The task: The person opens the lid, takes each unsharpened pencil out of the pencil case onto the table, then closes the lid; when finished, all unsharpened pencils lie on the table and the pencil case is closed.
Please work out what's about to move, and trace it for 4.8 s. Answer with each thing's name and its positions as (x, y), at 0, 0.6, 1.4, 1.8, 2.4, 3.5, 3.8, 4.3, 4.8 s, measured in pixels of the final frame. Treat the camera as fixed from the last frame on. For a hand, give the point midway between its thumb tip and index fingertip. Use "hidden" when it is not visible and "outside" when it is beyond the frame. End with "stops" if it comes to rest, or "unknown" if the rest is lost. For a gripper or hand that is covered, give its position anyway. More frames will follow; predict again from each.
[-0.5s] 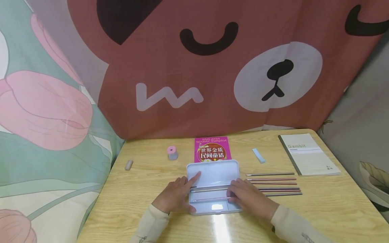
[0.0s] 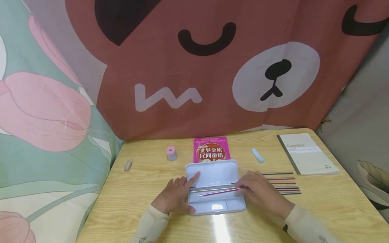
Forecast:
pink pencil: (224, 192) (272, 197) (276, 200) stops
pale silver pencil: (213, 190) (213, 190) (213, 190) (213, 190) (213, 190) (215, 199) (216, 199) (219, 196) (256, 195)
right hand: (239, 192) (289, 199) (292, 201) (282, 198) (242, 195) (232, 200) (231, 199) (238, 196) (275, 200)

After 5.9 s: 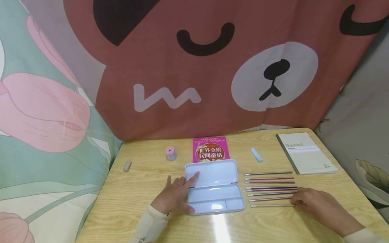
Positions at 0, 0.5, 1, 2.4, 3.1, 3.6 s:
light blue pencil case: (213, 187) (213, 187) (213, 187) (214, 190) (214, 195) (214, 196)
left hand: (198, 193) (198, 193) (197, 190) (202, 183) (210, 183) (211, 193)
right hand: (297, 208) (291, 204) (264, 187) (229, 182) (221, 187) (222, 194)

